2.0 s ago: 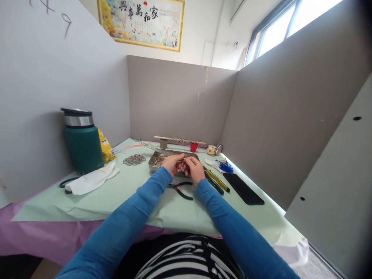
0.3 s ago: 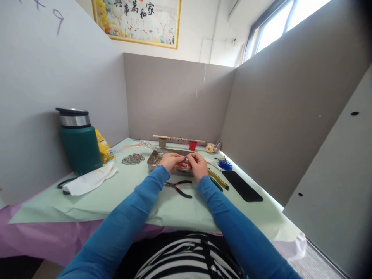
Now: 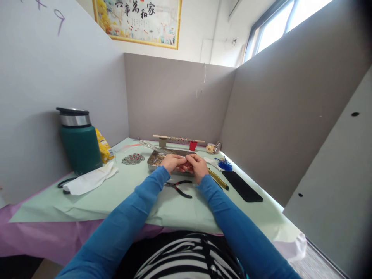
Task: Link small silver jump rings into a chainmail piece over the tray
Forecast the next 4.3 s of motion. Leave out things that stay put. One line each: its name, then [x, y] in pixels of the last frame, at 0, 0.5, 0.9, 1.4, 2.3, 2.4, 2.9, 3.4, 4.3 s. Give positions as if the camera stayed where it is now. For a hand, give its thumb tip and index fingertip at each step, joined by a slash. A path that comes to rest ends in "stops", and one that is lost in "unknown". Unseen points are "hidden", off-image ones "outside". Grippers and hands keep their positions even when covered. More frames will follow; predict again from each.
left hand: [190, 160]/[188, 162] [186, 155]/[184, 156] [181, 152]/[179, 154] [181, 153]/[179, 155] [182, 156]/[180, 158] [181, 155]/[180, 157] [182, 155]/[180, 157] [187, 162]/[183, 165] [187, 167]/[183, 170]
right hand: [187, 156]/[188, 159] [187, 155]/[187, 154] [179, 168]/[179, 166] [182, 166]/[183, 165] [183, 160]/[184, 160] [180, 166]/[180, 165] [180, 165]/[181, 164] [187, 155]/[189, 152] [192, 151]/[195, 148]

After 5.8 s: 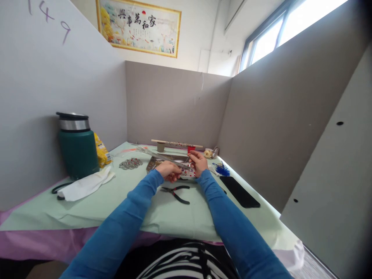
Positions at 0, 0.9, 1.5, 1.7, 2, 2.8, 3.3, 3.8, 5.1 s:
left hand: [184, 172]/[181, 174] [178, 158]/[178, 156] [177, 159]/[179, 160] [177, 158]/[179, 160] [177, 160]/[179, 161] [179, 160]/[180, 163] [180, 163]/[180, 165] [180, 161]/[180, 165] [185, 165]/[181, 170]
right hand: [190, 155]/[191, 152] [190, 155]/[189, 153] [182, 157]/[181, 160] [181, 158]/[181, 160] [181, 159]/[181, 160] [181, 159]/[182, 161] [182, 160]/[182, 163] [181, 158]/[181, 159] [185, 163]/[184, 162]

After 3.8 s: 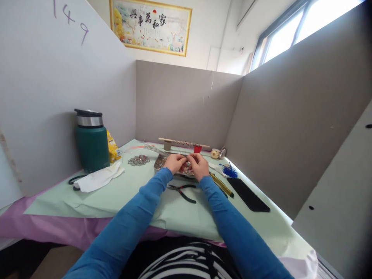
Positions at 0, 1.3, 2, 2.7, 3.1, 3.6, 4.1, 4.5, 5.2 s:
left hand: [188, 160]/[187, 164] [193, 164]/[189, 168] [193, 160]/[190, 166] [187, 154]/[187, 155] [189, 154]/[190, 155] [188, 155]/[187, 158] [188, 154]/[187, 157] [190, 158]/[189, 161] [191, 156]/[189, 161]
right hand: [189, 157]/[189, 158] [193, 162]/[191, 161] [195, 155]/[193, 158] [192, 156]/[190, 156] [185, 161]/[184, 165] [187, 159]/[187, 165] [188, 157]/[185, 163] [191, 156]/[192, 160] [190, 155]/[189, 163]

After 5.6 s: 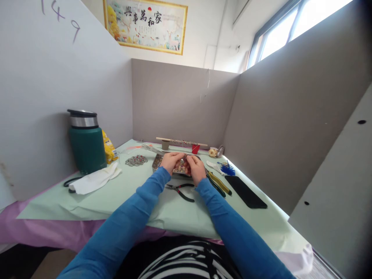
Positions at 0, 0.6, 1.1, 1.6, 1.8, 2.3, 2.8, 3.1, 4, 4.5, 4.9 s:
right hand: [187, 156]/[186, 161] [190, 155]/[189, 160] [187, 155]/[184, 161] [188, 156]/[188, 159] [185, 158]/[185, 164] [183, 160]/[184, 167] [184, 161]/[186, 167] [183, 160]/[185, 167] [185, 174]/[185, 173] [186, 165]/[185, 166] [190, 167]/[189, 167]

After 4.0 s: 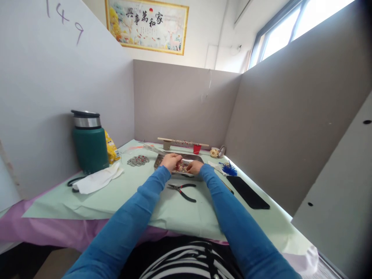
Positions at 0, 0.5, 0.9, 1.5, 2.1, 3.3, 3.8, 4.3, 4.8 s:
left hand: [184, 157]/[182, 159] [184, 156]/[182, 159] [184, 157]/[182, 159] [184, 155]/[181, 158] [185, 157]/[184, 159] [194, 165]/[189, 169] [191, 169]/[189, 171] [191, 168]/[188, 171] [189, 166]/[187, 169]
right hand: [187, 174]/[186, 173] [187, 165]/[187, 166] [192, 167]/[191, 167] [192, 167]/[189, 164] [190, 169]/[189, 169] [196, 153]/[197, 154] [199, 154]/[201, 153] stops

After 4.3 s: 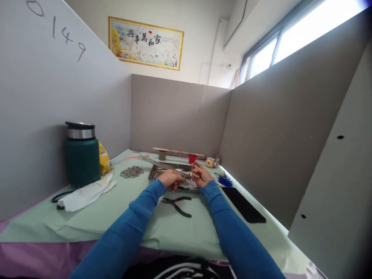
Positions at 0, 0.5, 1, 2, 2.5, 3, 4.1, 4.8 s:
left hand: [186, 180]/[183, 183] [184, 178]/[182, 181] [183, 178]/[182, 181] [183, 178]/[182, 181] [182, 178]/[182, 181] [187, 175]/[184, 178] [181, 168]/[180, 172] [181, 176]/[180, 182]
right hand: [193, 165]/[196, 163] [194, 166]/[197, 163] [194, 166]/[196, 163] [193, 166]/[196, 163] [193, 165]/[195, 163] [196, 162]/[197, 158] [182, 169]/[182, 170] [182, 172]/[182, 174]

